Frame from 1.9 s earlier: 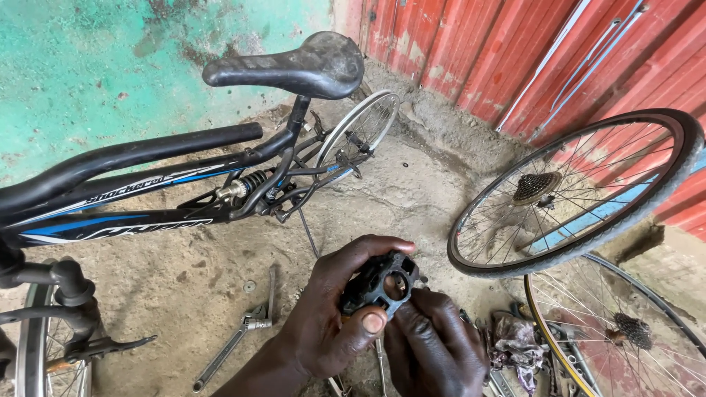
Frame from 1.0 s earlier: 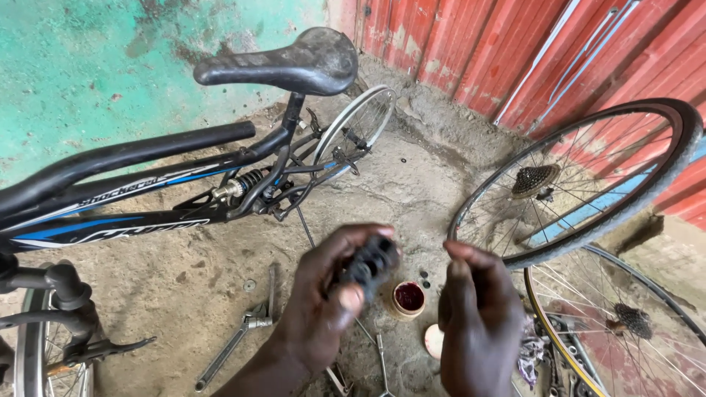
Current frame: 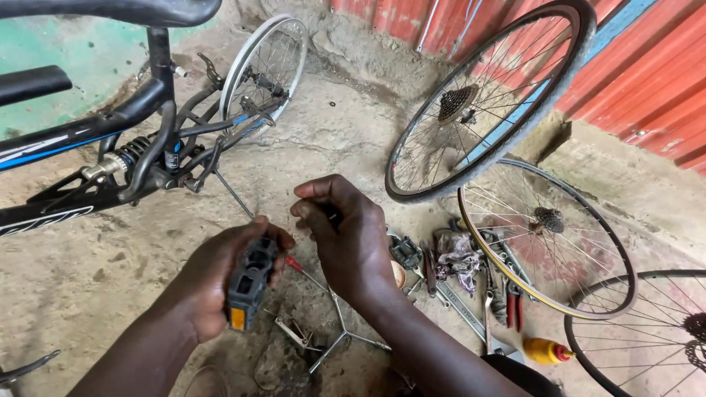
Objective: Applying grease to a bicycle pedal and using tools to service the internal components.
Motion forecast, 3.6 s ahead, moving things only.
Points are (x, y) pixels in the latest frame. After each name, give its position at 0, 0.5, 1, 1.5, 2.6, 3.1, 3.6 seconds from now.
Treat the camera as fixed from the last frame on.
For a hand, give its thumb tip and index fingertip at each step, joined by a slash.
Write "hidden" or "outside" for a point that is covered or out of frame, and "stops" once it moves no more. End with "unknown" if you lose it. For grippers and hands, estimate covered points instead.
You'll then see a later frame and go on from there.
black bicycle pedal with orange reflectors: (252, 281) (283, 273) (258, 249) (261, 229) (302, 286) (319, 323) hidden
left hand: (260, 217)/(289, 243) (288, 209)/(298, 236) (259, 192)/(276, 203) (254, 175)/(278, 188) (312, 231)/(324, 255) (332, 277)/(337, 303) unknown
right hand: (301, 212)/(300, 199) (303, 211)/(301, 191) (295, 200)/(289, 195) (308, 185)/(309, 187) (341, 269)/(344, 240) (416, 242)/(396, 245) (426, 253)/(423, 256)

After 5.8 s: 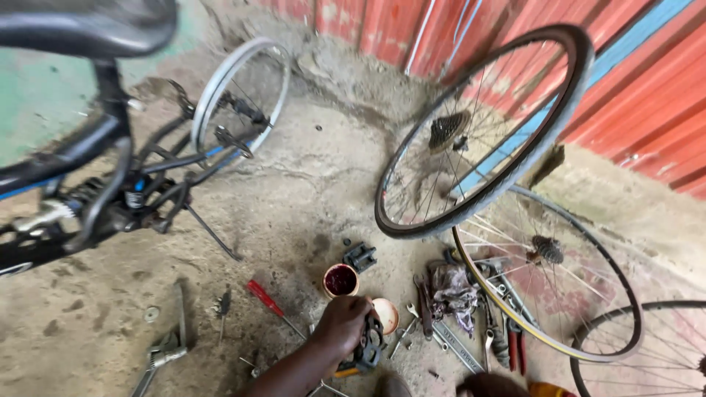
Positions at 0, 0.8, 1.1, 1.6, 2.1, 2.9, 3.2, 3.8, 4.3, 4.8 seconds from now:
black bicycle pedal with orange reflectors: (365, 344) (182, 357) (119, 353) (103, 360) (176, 379) (180, 373) (175, 363) (161, 324) (186, 269) (186, 259)
small metal nut: hidden hidden hidden (159, 321) (199, 277) (200, 275) (198, 276) (229, 258) (251, 245) (225, 262)
left hand: (366, 302)/(375, 324) (144, 253)/(201, 302) (50, 254)/(137, 294) (40, 263)/(131, 298) (196, 282)/(200, 288) (195, 283)/(205, 282) (180, 269)/(195, 279) (87, 253)/(152, 260) (185, 296)/(180, 258) (193, 280)/(177, 247)

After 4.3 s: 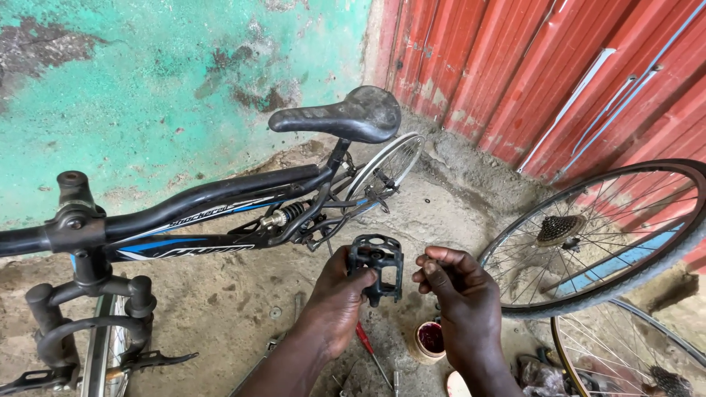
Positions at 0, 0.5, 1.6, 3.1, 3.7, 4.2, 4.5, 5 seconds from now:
black bicycle pedal with orange reflectors: (376, 267) (379, 260) (384, 260) (398, 279) (398, 282) (397, 281) (400, 283) (410, 285)
small metal nut: (426, 262) (411, 268) (419, 265) (414, 276) (414, 277) hidden hidden hidden
left hand: (377, 283)/(369, 259) (382, 275)/(373, 252) (387, 277)/(379, 248) (397, 296)/(401, 274) (397, 298)/(402, 274) (397, 296)/(398, 274) (402, 301)/(398, 274) (409, 306)/(404, 275)
right hand: (427, 271)/(426, 255) (408, 282)/(411, 269) (414, 281)/(418, 261) (417, 289)/(409, 261) (420, 290)/(410, 266) (414, 288)/(407, 268) (412, 293)/(410, 270) (421, 297)/(418, 270)

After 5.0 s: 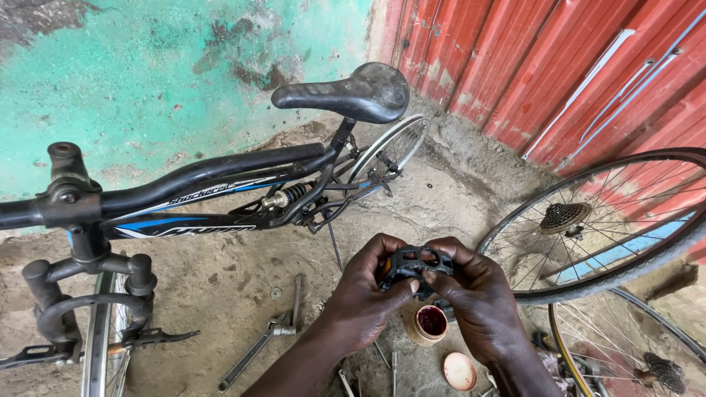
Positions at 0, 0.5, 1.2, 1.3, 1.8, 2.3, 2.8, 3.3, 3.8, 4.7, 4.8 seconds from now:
black bicycle pedal with orange reflectors: (415, 269) (411, 258) (400, 240) (401, 244) (409, 254) (411, 274) (410, 274) (406, 274) (376, 248) stops
left hand: (414, 291)/(409, 259) (414, 274)/(402, 246) (397, 251)/(389, 229) (394, 251)/(390, 233) (415, 277)/(407, 248) (417, 298)/(415, 267) (415, 299)/(413, 264) (406, 289)/(405, 258) (368, 252)/(358, 240) (356, 249)/(352, 239) (357, 250)/(351, 239)
right hand: (426, 282)/(424, 254) (421, 287)/(449, 236) (402, 277)/(396, 256) (402, 279)/(397, 256) (404, 287)/(396, 270) (405, 302)/(398, 277) (405, 296)/(393, 276) (402, 285)/(402, 266) (399, 290)/(402, 270) (401, 284)/(401, 276) (401, 284)/(399, 276)

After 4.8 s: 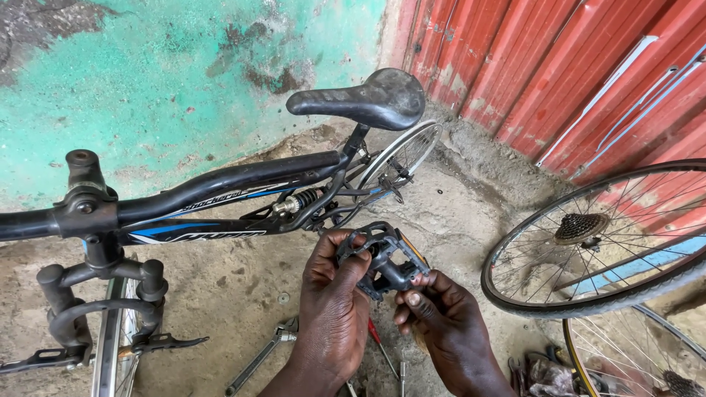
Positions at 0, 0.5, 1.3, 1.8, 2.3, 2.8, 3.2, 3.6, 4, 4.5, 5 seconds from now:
black bicycle pedal with orange reflectors: (382, 260) (382, 261) (377, 258) (392, 267) (383, 260) (381, 256) (386, 258) (388, 259) (389, 258) (384, 233) (378, 238)
left hand: (366, 262)/(361, 250) (366, 260)/(364, 248) (359, 251)/(356, 245) (389, 282)/(387, 259) (368, 262)/(363, 249) (362, 245)/(362, 247) (369, 251)/(370, 245) (369, 255)/(372, 245) (371, 253)/(374, 243) (385, 252)/(366, 215) (360, 233)/(363, 235)
right hand: (410, 297)/(409, 288) (415, 290)/(408, 294) (412, 290)/(400, 289) (404, 303)/(395, 285) (416, 296)/(411, 283) (417, 295)/(415, 278) (419, 295)/(413, 282) (423, 291)/(414, 286) (427, 283)/(410, 298) (416, 277)/(395, 286) (406, 379)/(405, 376)

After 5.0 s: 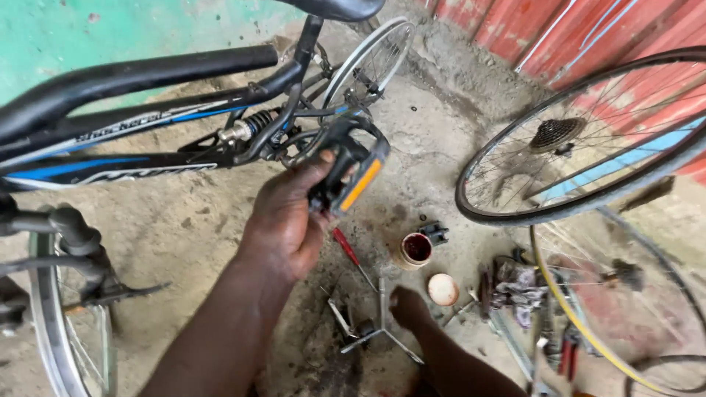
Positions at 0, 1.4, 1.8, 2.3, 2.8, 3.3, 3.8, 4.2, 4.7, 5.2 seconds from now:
black bicycle pedal with orange reflectors: (346, 165) (315, 157) (304, 163) (317, 174) (321, 176) (322, 176) (320, 173) (317, 171) stops
Y-shaped socket wrench: (382, 329) (539, 226) (524, 249) (500, 256) (494, 257) (494, 252) (471, 242) (461, 241) (455, 246) (451, 246)
left hand: (323, 161)/(328, 164) (260, 143)/(277, 134) (236, 140)/(262, 136) (250, 142)/(277, 140) (253, 141)/(280, 141) (255, 140)/(280, 135) (256, 141)/(278, 130) (248, 137)/(264, 145) stops
right hand: (392, 303)/(391, 301) (510, 217)/(500, 199) (488, 242)/(481, 226) (465, 258)/(460, 237) (462, 259)/(454, 238) (464, 249)/(453, 233) (462, 235)/(438, 227) (457, 235)/(432, 227) (453, 234)/(427, 228) (449, 235)/(422, 230)

